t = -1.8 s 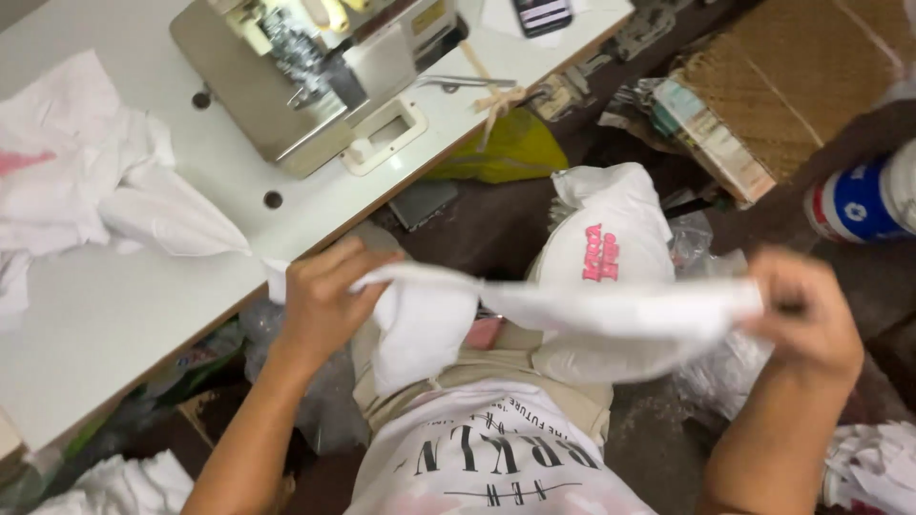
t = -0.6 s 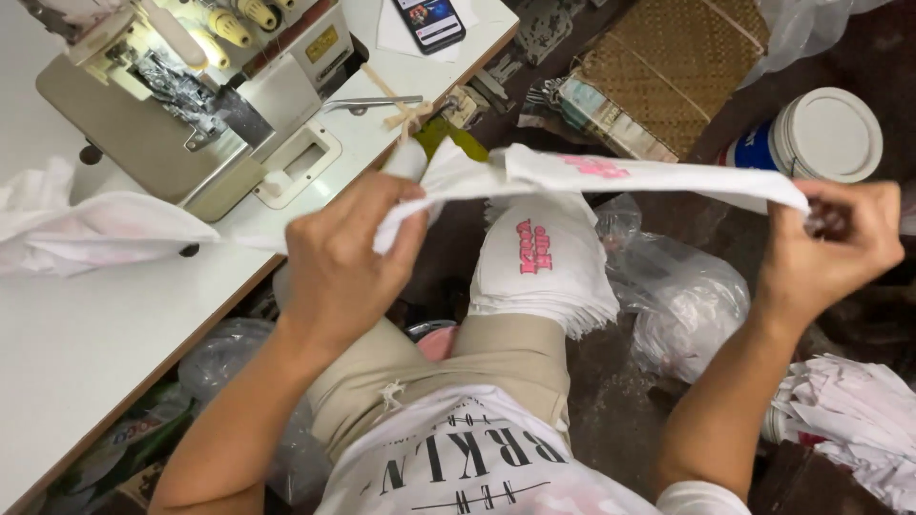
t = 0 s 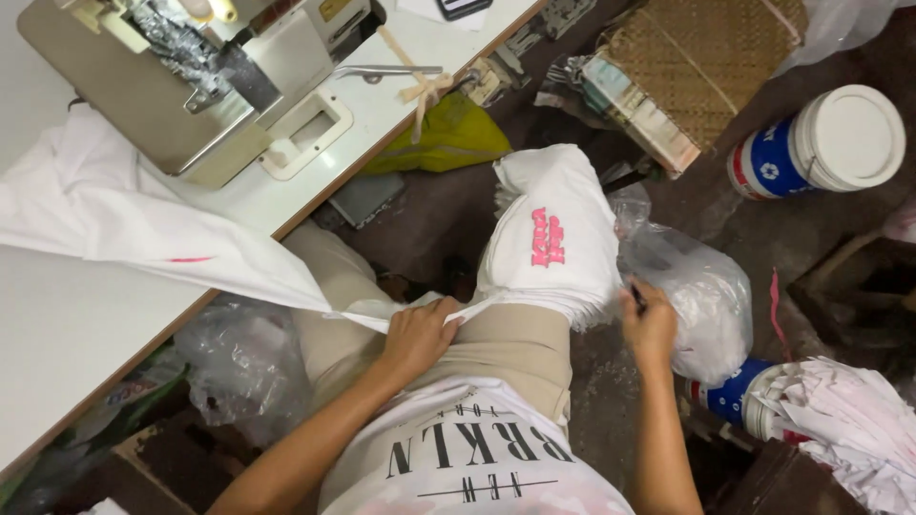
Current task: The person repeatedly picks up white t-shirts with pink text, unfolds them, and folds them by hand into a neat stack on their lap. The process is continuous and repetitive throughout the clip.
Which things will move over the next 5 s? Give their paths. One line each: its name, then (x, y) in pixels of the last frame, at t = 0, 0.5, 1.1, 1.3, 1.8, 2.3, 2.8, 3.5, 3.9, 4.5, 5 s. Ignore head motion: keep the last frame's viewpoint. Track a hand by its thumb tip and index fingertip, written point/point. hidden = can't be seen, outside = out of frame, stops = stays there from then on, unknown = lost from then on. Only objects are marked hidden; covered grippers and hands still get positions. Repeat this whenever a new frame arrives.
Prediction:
black thread snips: (638, 299) (491, 309) (491, 310) (497, 308) (498, 306) (792, 406) (803, 265) (567, 288) (502, 346) (846, 254) (647, 310)
white garment with pink text: (422, 310) (423, 309) (405, 305) (409, 307) (407, 304) (581, 397) (633, 171) (557, 235) (557, 235) (557, 235) hidden
white garment with pink text: (193, 250) (193, 250) (193, 250) (193, 250) (193, 250) (298, 372) (420, 231) (434, 308) (437, 337) (641, 162) (554, 229)
white garment with pink text: hidden hidden hidden hidden hidden (304, 288) (304, 288) (304, 288) (304, 288) (433, 225) (418, 288)
left hand: (454, 320)/(451, 315) (454, 331)/(457, 329) (367, 331)/(368, 302) (353, 297)/(355, 263) (300, 313)/(289, 258) (225, 397)/(253, 386) (428, 223)/(426, 224) (454, 329)/(454, 327) (448, 369)/(455, 358) (387, 227)/(394, 228) (436, 322)/(432, 321)
right hand: (611, 294)/(622, 287) (468, 329)/(463, 320) (470, 341)/(466, 337) (472, 338)/(467, 335) (470, 331)/(464, 325) (714, 433)/(701, 434) (759, 226)/(771, 232) (556, 279)/(558, 267) (491, 365)/(475, 337) (784, 216)/(808, 227) (629, 295)/(639, 292)

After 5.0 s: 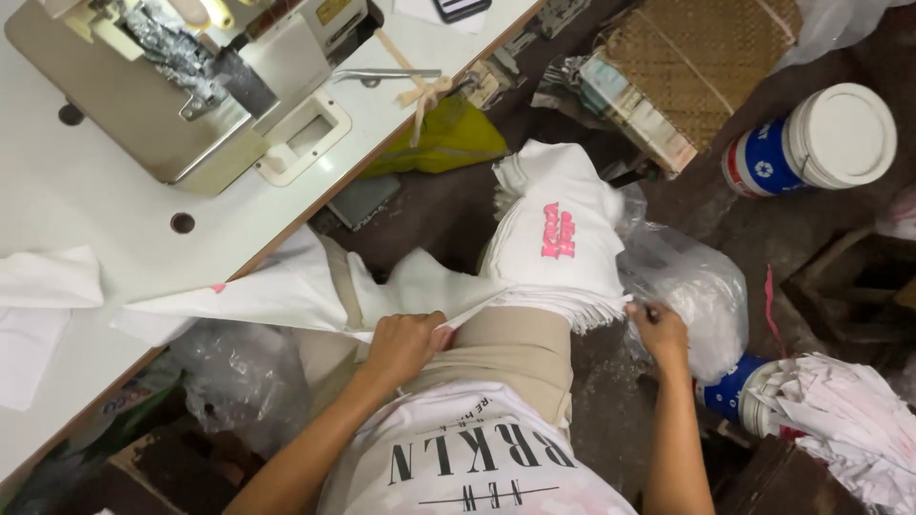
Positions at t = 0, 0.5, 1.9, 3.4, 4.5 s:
black thread snips: (651, 313) (513, 318) (607, 290) (857, 249) (508, 332)
white garment with pink text: (422, 293) (428, 322) (571, 263) (571, 263) hidden
white garment with pink text: (258, 293) (258, 293) (428, 315) (651, 217) (545, 256)
white garment with pink text: (50, 279) (50, 279) (50, 279) (442, 278) (419, 344)
left hand: (441, 328)/(436, 327) (462, 355)/(456, 364) (446, 339)/(445, 341) (392, 245)/(415, 237) (469, 353)/(467, 357)
right hand: (633, 298)/(642, 295) (487, 336)/(475, 319) (588, 289)/(590, 276) (786, 208)/(805, 215) (490, 346)/(472, 323)

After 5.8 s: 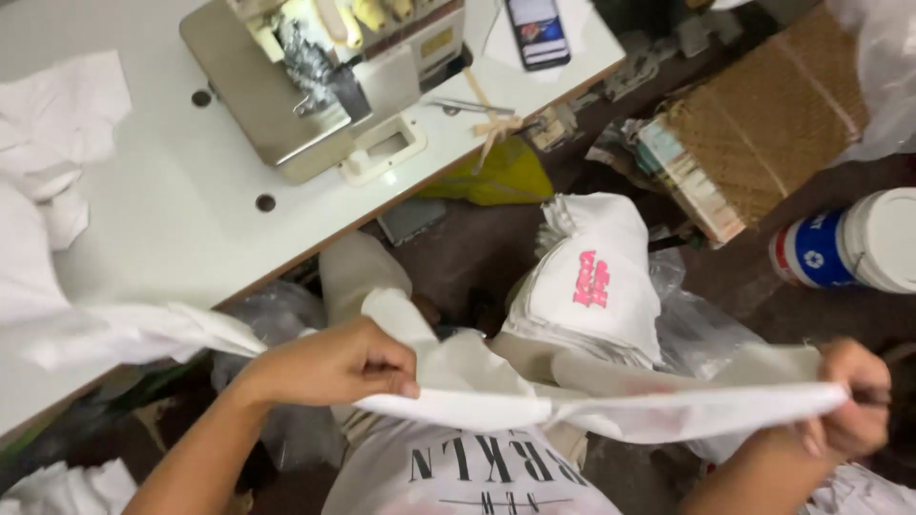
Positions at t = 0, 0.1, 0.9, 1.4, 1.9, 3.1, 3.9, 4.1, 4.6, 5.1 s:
black thread snips: hidden hidden hidden (550, 329) (789, 277) (560, 322) (915, 329) (798, 354) (628, 333) (543, 384)
white garment with pink text: (680, 401) (652, 343) (602, 269) (675, 236) (675, 236) hidden hidden hidden hidden hidden
white garment with pink text: (451, 383) (479, 342) (470, 301) (478, 326) (601, 313) (617, 271) (617, 271) (617, 271) hidden hidden
white garment with pink text: (150, 332) (150, 332) (150, 332) (150, 332) (426, 300) (503, 306) (794, 232) (706, 241) (620, 255) (620, 255)
white garment with pink text: hidden (152, 287) (152, 287) (152, 287) (152, 287) (152, 287) (493, 271) (492, 242) (484, 324) (520, 364)
left hand: (403, 353)/(404, 369) (441, 324)/(438, 332) (469, 340)/(473, 342) (498, 367)/(495, 376) (362, 278)/(398, 254) (509, 353)/(504, 361) (430, 226)/(434, 216) (436, 269)/(442, 261) (461, 360)/(461, 364) (479, 394)/(481, 392)
right hand: (791, 373)/(792, 371) (787, 293)/(798, 301) (662, 349)/(671, 352) (525, 341)/(514, 324) (736, 289)/(749, 288) (530, 334)/(522, 312) (858, 274)/(872, 277) (760, 320)/(772, 313) (607, 318)/(612, 306) (545, 426)/(530, 406)

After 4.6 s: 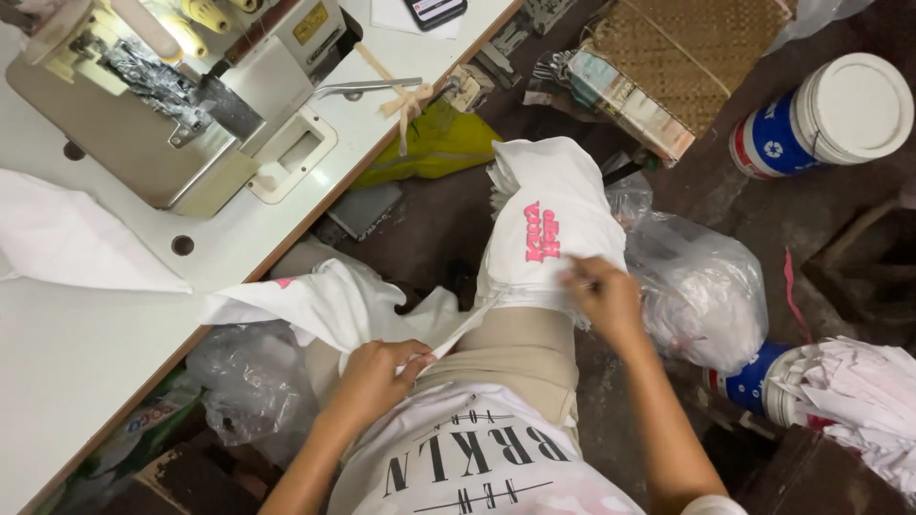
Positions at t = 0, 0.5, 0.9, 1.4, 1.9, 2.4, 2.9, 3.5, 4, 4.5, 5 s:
black thread snips: (593, 286) (509, 366) (747, 223) (672, 265) (526, 294) (592, 360) (865, 217) (653, 294) (489, 357) (737, 203) (659, 267)
white garment with pink text: (429, 326) (445, 382) (591, 310) (590, 191) (529, 252) (529, 252) (529, 252) hidden hidden hidden hidden
white garment with pink text: (308, 300) (308, 300) (387, 327) (429, 248) (426, 332) (481, 381) (640, 199) (549, 233) (545, 233) (545, 233) hidden
white garment with pink text: (72, 240) (72, 240) (72, 240) (72, 240) (72, 240) (276, 328) (422, 281) (404, 309) (417, 345) (567, 268) (565, 222)
white garment with pink text: hidden hidden outside outside outside outside outside outside outside (349, 350) (439, 260)
left hand: (428, 360)/(431, 362) (447, 393)/(451, 390) (331, 295)/(343, 276) (398, 291)/(410, 281) (449, 361)/(457, 358) (367, 373)/(377, 338) (357, 242)/(355, 240) (434, 344)/(433, 341) (448, 376)/(456, 377) (304, 264)/(306, 253) (442, 311)/(446, 305)
right hand: (569, 276)/(573, 263) (518, 409)/(501, 392) (713, 266)/(733, 261) (660, 258)/(663, 254) (520, 290)/(517, 276) (555, 420)/(560, 401) (796, 175)/(808, 171) (627, 289)/(636, 283) (474, 372)/(455, 346) (681, 203)/(693, 200) (647, 260)/(654, 254)

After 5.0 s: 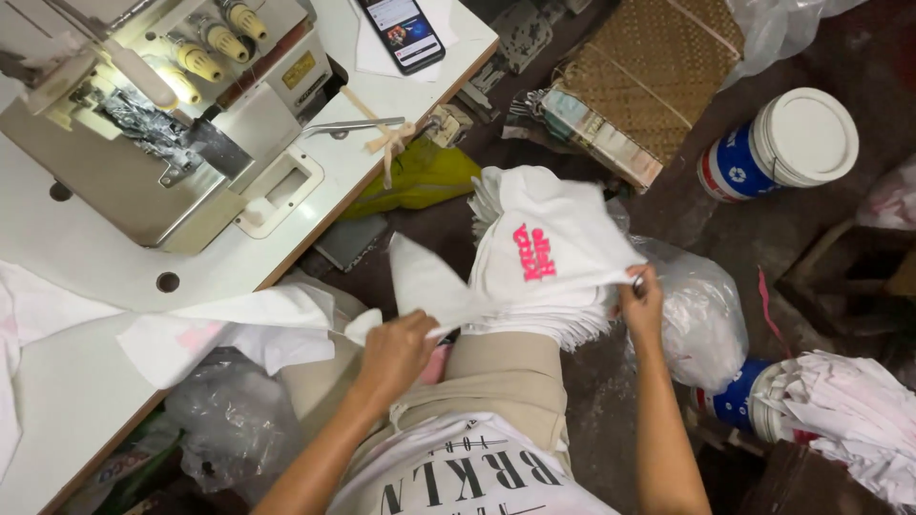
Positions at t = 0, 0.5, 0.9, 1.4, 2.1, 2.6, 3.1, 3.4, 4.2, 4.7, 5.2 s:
black thread snips: (638, 286) (546, 323) (484, 383) (749, 235) (638, 313) (481, 374) (724, 235) (735, 276) (506, 318) (725, 335) (739, 273)
white garment with pink text: (426, 286) (422, 331) (440, 362) (587, 269) (531, 251) (507, 251) (507, 251) (507, 251) hidden hidden hidden
white garment with pink text: (215, 332) (215, 332) (215, 332) (378, 343) (414, 341) (426, 367) (588, 286) (572, 196) (522, 249) stops
white garment with pink text: hidden hidden hidden hidden (205, 328) (205, 328) (365, 351) (419, 246) (426, 356) (538, 373) (596, 166)
white garment with pink text: hidden hidden hidden hidden hidden hidden (111, 398) (111, 398) (111, 398) (320, 404) (400, 239)
left hand: (431, 336)/(434, 330) (440, 367)/(437, 369) (446, 402)/(441, 406) (325, 301)/(316, 301) (425, 365)/(422, 368) (453, 390)/(451, 393) (316, 303)/(311, 294) (397, 309)/(383, 296) (443, 388)/(434, 405) (303, 388)/(307, 367) (404, 288)/(409, 282)
right hand: (627, 280)/(633, 274) (538, 310)/(532, 294) (479, 396)/(459, 371) (695, 218)/(707, 215) (611, 309)/(618, 302) (467, 392)/(449, 363) (683, 231)/(684, 231) (701, 242)/(715, 247) (480, 326)/(475, 318) (667, 351)/(663, 344) (702, 251)/(714, 239)

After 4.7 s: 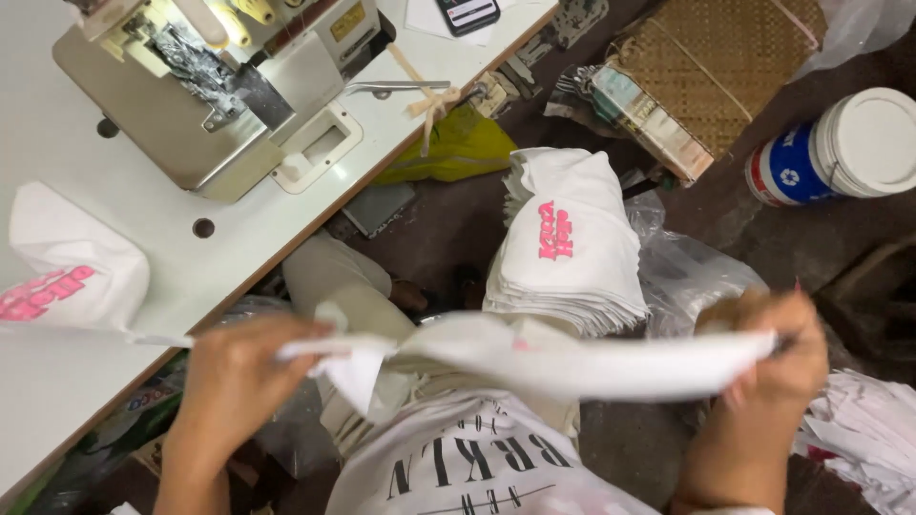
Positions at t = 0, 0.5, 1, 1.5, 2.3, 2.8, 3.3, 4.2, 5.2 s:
black thread snips: (780, 343) (794, 281) (668, 297) (517, 340) (877, 261) (668, 312) (514, 341) (742, 279) (571, 375)
white garment with pink text: (572, 360) (655, 151) (561, 253) (561, 253) (561, 253) hidden hidden hidden hidden
white garment with pink text: (351, 365) (448, 206) (420, 322) (424, 348) (702, 163) (579, 241) (579, 241) (579, 241) hidden
white garment with pink text: (72, 272) (72, 272) (72, 272) (72, 272) (449, 234) (434, 304) (420, 333) (610, 175) (571, 237)
white garment with pink text: hidden (76, 284) (76, 284) (76, 284) (76, 284) (76, 284) (76, 284) (442, 243) (448, 393)
left hand: (332, 348)/(337, 327) (440, 260)/(445, 253) (462, 344)/(458, 343) (471, 367)/(472, 362) (382, 239)/(404, 226) (432, 346)/(439, 344) (450, 380)/(465, 373) (413, 283)/(418, 280) (385, 406)/(397, 392)
right hand: (712, 353)/(708, 346) (755, 253)/(770, 242) (637, 288)/(639, 280) (496, 352)/(482, 333) (831, 217)/(847, 228) (645, 299)/(649, 295) (490, 359)/(474, 341) (727, 259)/(731, 260) (545, 421)/(544, 403)

